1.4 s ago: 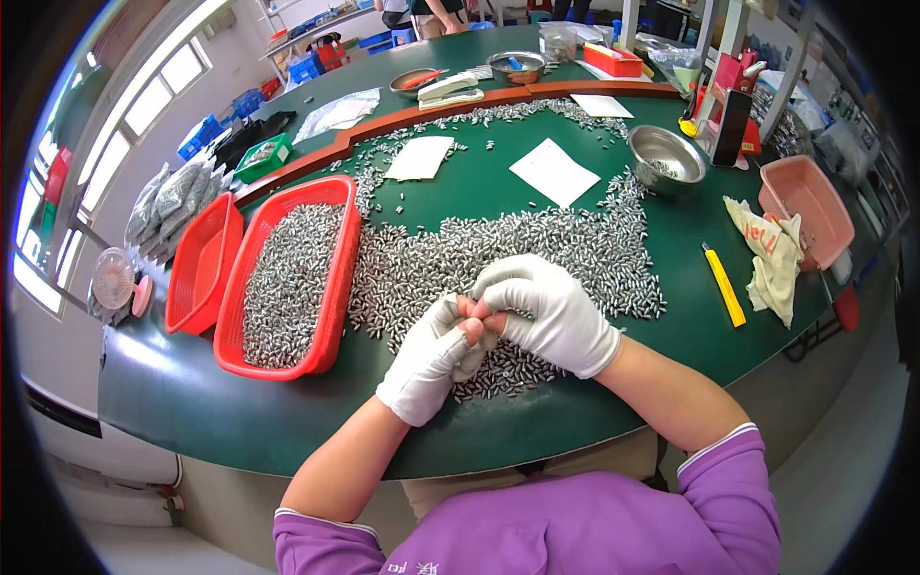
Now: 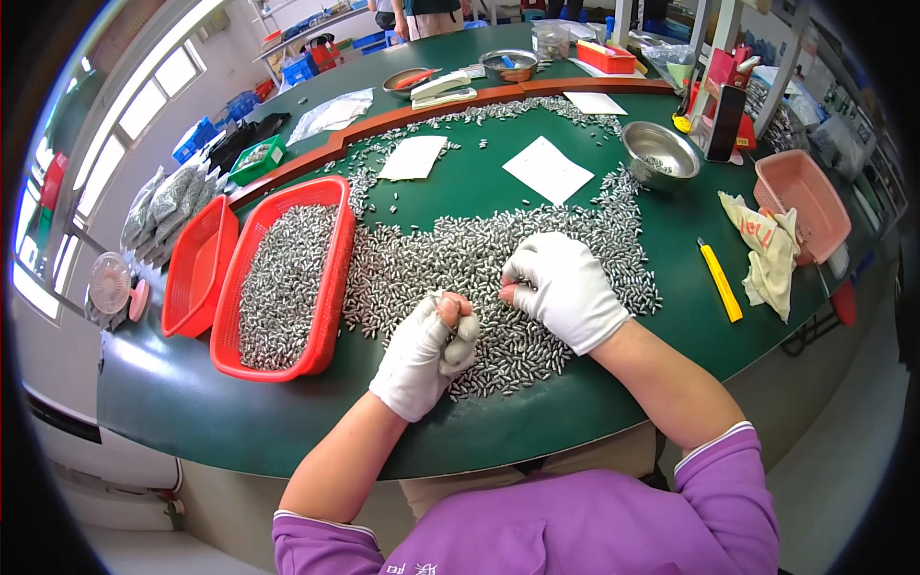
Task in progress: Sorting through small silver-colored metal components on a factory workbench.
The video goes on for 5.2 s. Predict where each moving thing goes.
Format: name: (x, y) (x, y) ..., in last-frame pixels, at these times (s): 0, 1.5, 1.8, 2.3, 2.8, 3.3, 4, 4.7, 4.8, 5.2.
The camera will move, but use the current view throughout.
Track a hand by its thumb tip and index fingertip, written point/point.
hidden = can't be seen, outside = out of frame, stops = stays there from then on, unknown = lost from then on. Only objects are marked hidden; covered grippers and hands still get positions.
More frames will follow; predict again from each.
handful of small silver metal components: (457, 316) (468, 315) (467, 313) (450, 304) (473, 320) (476, 320) (469, 312) (468, 316) (470, 314) (477, 306)
left hand: (449, 296)/(466, 311) (458, 304)/(476, 319) (458, 304)/(473, 318) (441, 290)/(452, 307) (477, 321)/(480, 317) (486, 319)/(480, 316) (477, 314)/(468, 313) (473, 310)/(472, 318) (474, 306)/(476, 314) (475, 302)/(479, 310)
right hand: (509, 294)/(518, 281) (506, 307)/(515, 296) (503, 322)/(503, 299) (500, 282)/(501, 270) (500, 294)/(495, 284) (488, 326)/(480, 308) (485, 320)/(486, 302) (482, 325)/(478, 308) (487, 321)/(483, 305) (508, 286)/(502, 264)

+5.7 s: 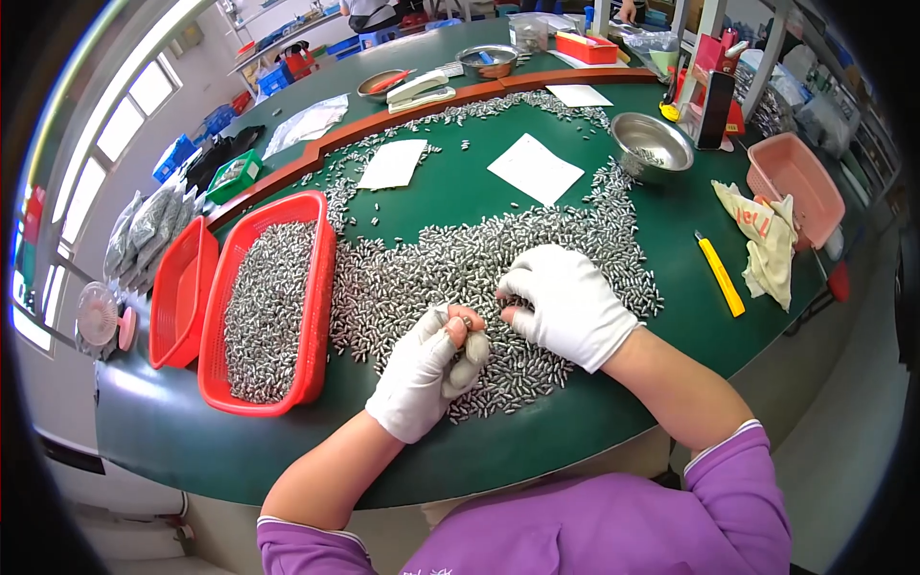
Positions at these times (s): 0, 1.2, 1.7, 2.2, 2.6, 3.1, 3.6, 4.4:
left hand: (460, 317)/(474, 324) (458, 318)/(480, 331) (465, 318)/(489, 333) (477, 327)/(486, 331) (464, 320)/(480, 328) (465, 324)/(473, 322) (479, 328)/(478, 331) (459, 314)/(473, 324)
right hand: (509, 310)/(513, 296) (486, 329)/(487, 308) (484, 327)/(485, 310) (487, 326)/(484, 312) (509, 311)/(504, 292) (500, 305)/(503, 291) (488, 336)/(483, 318) (498, 306)/(494, 287)

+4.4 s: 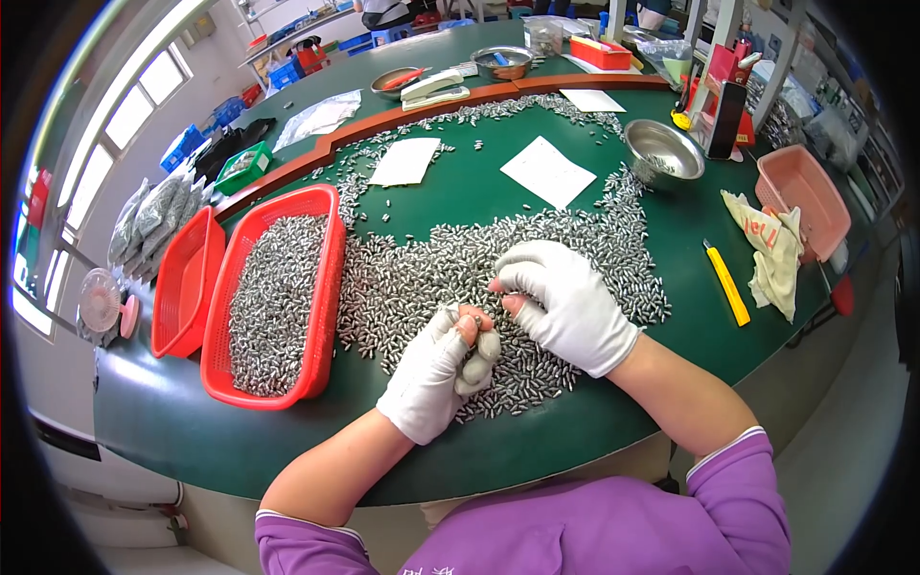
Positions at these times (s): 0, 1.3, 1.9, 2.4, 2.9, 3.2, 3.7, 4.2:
yellow utility knife: (726, 285) (726, 285) (733, 282) (662, 408) (596, 450) (583, 453) stops
handful of small silver metal components: (476, 323) (494, 362) (534, 434) stops
left hand: (470, 314)/(484, 325) (513, 370)/(511, 368) (536, 426)/(532, 420) (530, 429)/(527, 422) (532, 430)/(532, 418) (530, 432)/(526, 426) (531, 433)/(519, 428) (523, 434)/(517, 432)
right hand: (509, 307)/(505, 288) (607, 270)/(609, 236) (730, 290)/(739, 279) (683, 426)/(675, 393) (615, 484)/(592, 443) (602, 487)/(579, 447) stops

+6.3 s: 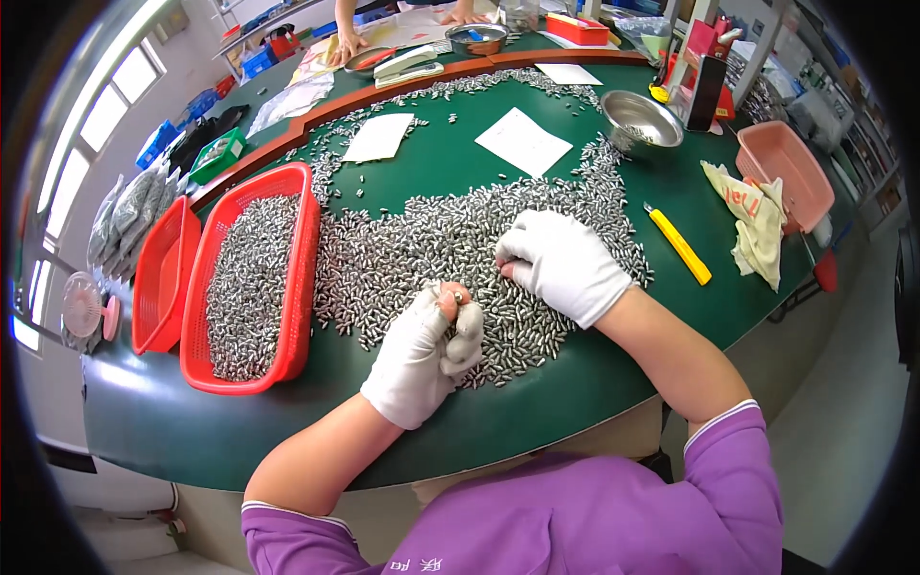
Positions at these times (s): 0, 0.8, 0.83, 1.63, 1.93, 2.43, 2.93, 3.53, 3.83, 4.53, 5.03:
left hand: (447, 286)/(462, 300) (476, 306)/(481, 305) (478, 306)/(484, 305) (461, 293)/(475, 306) (465, 296)/(476, 304) (465, 298)/(471, 304) (471, 303)/(476, 311) (460, 297)/(473, 308) (469, 303)/(477, 304) stops
right hand: (507, 268)/(510, 260) (489, 313)/(474, 287) (489, 314)/(472, 288) (502, 289)/(506, 274) (491, 299)/(498, 275) (488, 309)/(487, 286) (500, 285)/(495, 265) (502, 300)/(502, 283) (495, 284)/(499, 267) (485, 311)/(480, 290) (482, 317)/(479, 295)

